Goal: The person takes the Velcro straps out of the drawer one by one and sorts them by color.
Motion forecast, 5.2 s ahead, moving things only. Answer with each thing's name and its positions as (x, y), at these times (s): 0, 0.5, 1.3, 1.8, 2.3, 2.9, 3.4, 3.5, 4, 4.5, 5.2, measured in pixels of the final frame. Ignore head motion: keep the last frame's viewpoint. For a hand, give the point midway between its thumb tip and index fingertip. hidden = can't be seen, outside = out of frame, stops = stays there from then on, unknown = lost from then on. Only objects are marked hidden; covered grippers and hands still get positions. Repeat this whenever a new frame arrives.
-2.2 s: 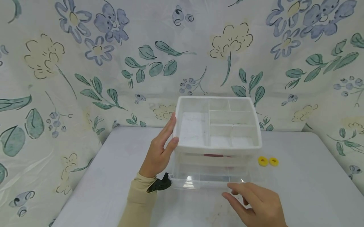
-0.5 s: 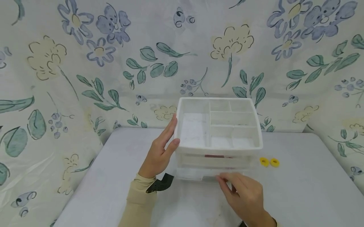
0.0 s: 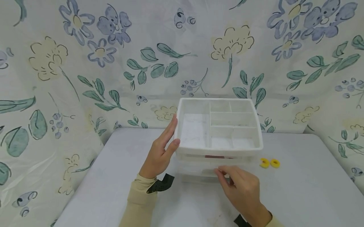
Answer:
right hand: (208, 170) (206, 164) (208, 163) (209, 172) (203, 179) (198, 179) (200, 175) (200, 175) (199, 175) (199, 181) (200, 190)

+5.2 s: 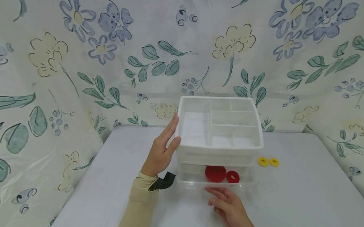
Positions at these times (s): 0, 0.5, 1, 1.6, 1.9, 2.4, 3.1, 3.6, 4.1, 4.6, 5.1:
large red Velcro roll: (216, 173) (216, 173) (216, 173) (216, 173) (216, 173) (216, 173) (216, 173) (216, 173) (216, 173) (216, 173) (216, 182)
right hand: (200, 188) (202, 196) (199, 202) (194, 212) (193, 220) (196, 221) (207, 191) (208, 178) (208, 177) (210, 180) (209, 182)

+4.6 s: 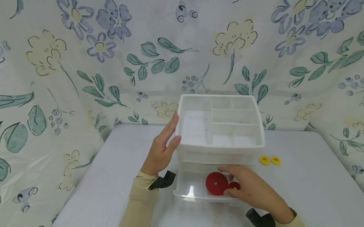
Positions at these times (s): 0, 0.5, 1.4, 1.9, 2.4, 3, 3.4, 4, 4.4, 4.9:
large red Velcro roll: (217, 183) (217, 184) (216, 183) (217, 183) (214, 182) (217, 182) (222, 181) (235, 180) (247, 181) (261, 180)
right hand: (210, 180) (209, 182) (208, 181) (209, 181) (207, 181) (207, 180) (213, 179) (226, 178) (238, 178) (252, 178)

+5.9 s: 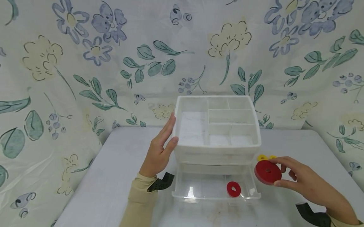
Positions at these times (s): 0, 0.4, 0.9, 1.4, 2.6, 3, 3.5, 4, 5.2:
right hand: (259, 170) (256, 169) (255, 170) (253, 171) (254, 171) (254, 171) (254, 163) (250, 165) (226, 176)

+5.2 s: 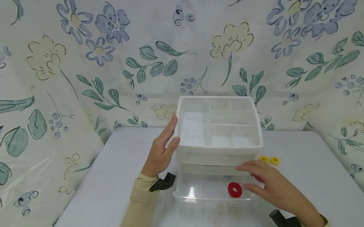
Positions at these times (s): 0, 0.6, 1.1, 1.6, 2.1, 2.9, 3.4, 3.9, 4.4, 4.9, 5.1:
small red Velcro roll: (235, 190) (235, 190) (235, 190) (235, 190) (234, 190) (234, 183) (238, 180) (245, 177) (254, 175) (263, 173) (267, 172)
right hand: (228, 177) (224, 183) (225, 187) (226, 191) (225, 191) (224, 185) (229, 181) (235, 177) (244, 175) (253, 175) (256, 175)

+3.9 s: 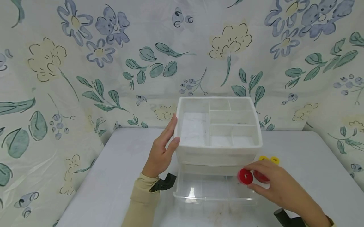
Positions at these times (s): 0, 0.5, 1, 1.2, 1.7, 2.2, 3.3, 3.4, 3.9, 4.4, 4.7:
small red Velcro roll: (245, 177) (254, 175) (263, 173) (266, 172) (273, 169) (277, 170) (281, 172) stops
right hand: (234, 177) (244, 175) (253, 175) (256, 175) (264, 171) (267, 171) (270, 172) (270, 172) stops

